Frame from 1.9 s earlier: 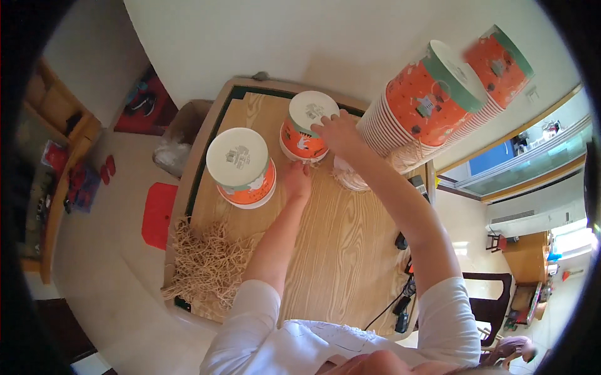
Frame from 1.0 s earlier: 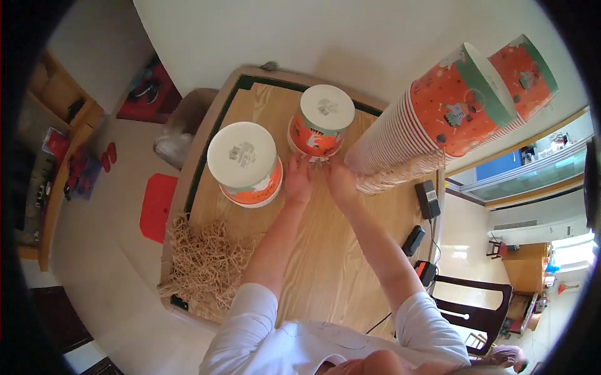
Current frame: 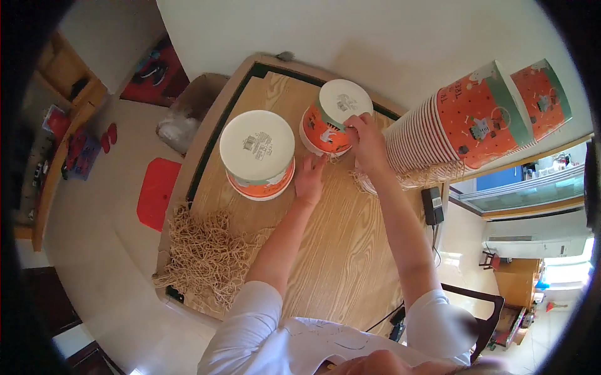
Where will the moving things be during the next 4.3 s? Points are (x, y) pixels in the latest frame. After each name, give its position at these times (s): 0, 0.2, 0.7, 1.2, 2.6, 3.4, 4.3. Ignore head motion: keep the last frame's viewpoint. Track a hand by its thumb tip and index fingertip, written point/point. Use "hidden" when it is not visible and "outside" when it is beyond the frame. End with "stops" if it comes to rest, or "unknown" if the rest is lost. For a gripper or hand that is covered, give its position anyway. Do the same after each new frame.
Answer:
left hand: (316, 173)/(325, 155) (318, 172)/(328, 156) (319, 171)/(328, 154) (319, 170)/(328, 155) (317, 170)/(324, 151) (317, 170)/(319, 152) (327, 158)/(325, 155)
right hand: (350, 130)/(349, 124) (352, 128)/(352, 124) (351, 125)/(352, 122) (349, 124)/(349, 121) (347, 141)/(350, 136) (343, 157)/(347, 150) (346, 125)/(343, 118)

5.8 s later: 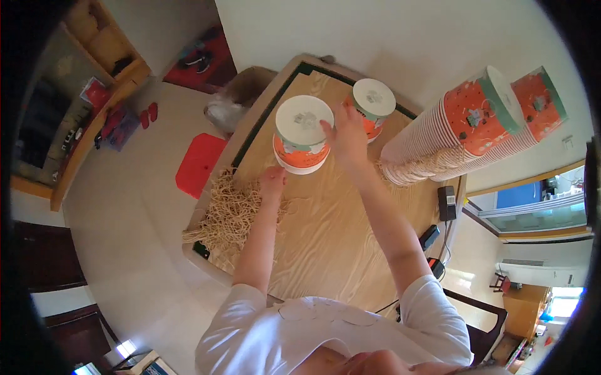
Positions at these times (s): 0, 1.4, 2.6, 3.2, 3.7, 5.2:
orange paper bucket with green band: (303, 132) (289, 180) (335, 300) (337, 325) stops
piece of tan twine: hidden hidden hidden (136, 262) (337, 306) (335, 305)
left hand: (281, 171)/(280, 170) (290, 171)/(284, 168) (304, 185)/(301, 181) unknown
right hand: (322, 129)/(329, 113) (394, 162)/(403, 151) (361, 255)/(356, 264) (376, 249)/(370, 255) (343, 319)/(353, 296) (339, 311)/(341, 307)

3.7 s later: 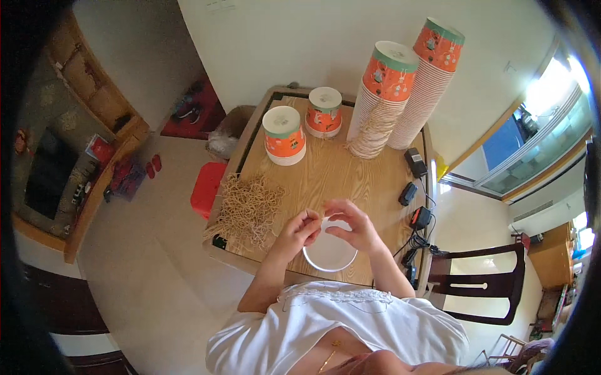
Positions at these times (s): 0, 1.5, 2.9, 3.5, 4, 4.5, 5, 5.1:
orange paper bucket with green band: (330, 247) (330, 247) (326, 246) (321, 241) (349, 254) stops
piece of tan twine: (320, 218) (325, 233) (341, 226) (342, 225) stops
left hand: (317, 220)/(317, 222) (324, 234)/(323, 235) (341, 229)/(338, 229) (338, 230)/(336, 225) (342, 226)/(335, 227) (346, 230)/(346, 230) stops
right hand: (329, 231)/(328, 205) (330, 236)/(330, 232) (349, 228)/(344, 226) (347, 226)/(345, 226) (347, 219)/(347, 218) (347, 222)/(340, 217) (350, 220)/(347, 213) (349, 225)/(345, 218)

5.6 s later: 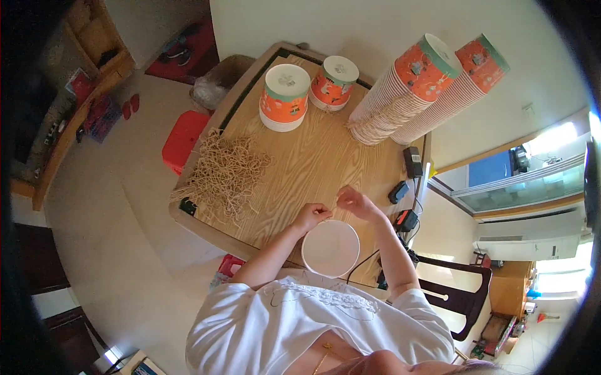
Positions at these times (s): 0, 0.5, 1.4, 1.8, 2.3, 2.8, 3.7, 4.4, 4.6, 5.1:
piece of tan twine: (333, 210) (331, 211) (332, 218) (327, 216) (329, 214) (326, 214) (325, 214) (320, 216) (319, 216) (315, 219)
left hand: (331, 214)/(329, 216) (324, 212)/(322, 213) (328, 224)/(327, 221) (328, 215)/(328, 219) (326, 213)/(327, 215) (323, 212)/(324, 211) (319, 213)/(318, 211) (314, 215)/(312, 213) (313, 212)/(312, 212) (308, 214)/(307, 214)
right hand: (342, 198)/(340, 201) (333, 204)/(334, 209) (334, 217)/(334, 219) (333, 216)/(333, 217) (333, 222)/(332, 215) (331, 213)/(332, 212) (330, 209)/(330, 208) (325, 214)/(329, 212) (323, 217)/(328, 213) (319, 220)/(323, 215)

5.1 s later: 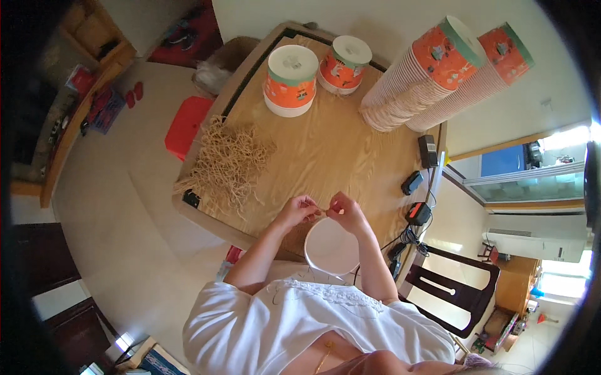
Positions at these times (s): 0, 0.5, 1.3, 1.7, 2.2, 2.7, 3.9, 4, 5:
piece of tan twine: (324, 211) (330, 211) (327, 207) (326, 207) (326, 206) (327, 209) (330, 201) (329, 202) (334, 198)
left hand: (317, 206)/(315, 206) (327, 213)/(327, 210) (324, 207)/(324, 204) (325, 207)/(324, 206) (322, 199)/(322, 202) (325, 208)/(326, 205) (324, 196)/(325, 197) (326, 196)/(326, 197) (332, 193)/(331, 193)
right hand: (328, 212)/(333, 207) (330, 212)/(336, 209) (331, 209)/(332, 208) (331, 209)/(333, 209) (332, 209)/(334, 210) (331, 209)/(334, 208) (337, 201)/(336, 206) (337, 200)/(335, 206) (336, 194)/(334, 202)

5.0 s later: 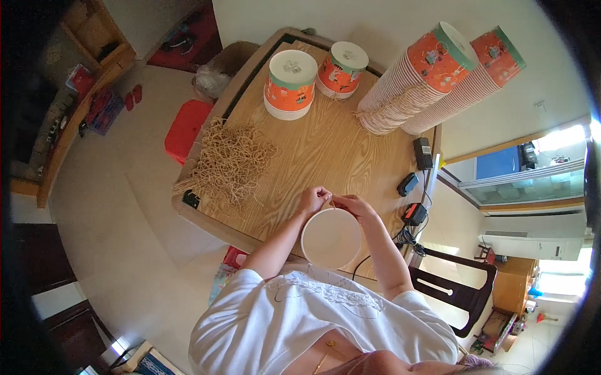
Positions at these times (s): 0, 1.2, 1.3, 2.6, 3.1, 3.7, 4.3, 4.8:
orange paper bucket with green band: (332, 238) (330, 243) (330, 243) (336, 239) (344, 218) (348, 223) (347, 211) (347, 211)
piece of tan twine: (332, 200) (332, 207) (332, 207) (326, 206) (308, 183) (287, 177) (309, 225) (333, 203)
left hand: (330, 195)/(328, 194) (330, 207)/(330, 205) (331, 207)/(330, 205) (320, 204)/(317, 202) (283, 183)/(283, 184) (242, 153)/(243, 151) (297, 205)/(301, 198) (336, 208)/(331, 208)
right hand: (334, 195)/(332, 203) (334, 208)/(333, 214) (334, 208)/(333, 214) (347, 212)/(345, 206) (368, 211)/(372, 206) (362, 217)/(363, 213) (337, 255)/(332, 240) (335, 202)/(332, 202)

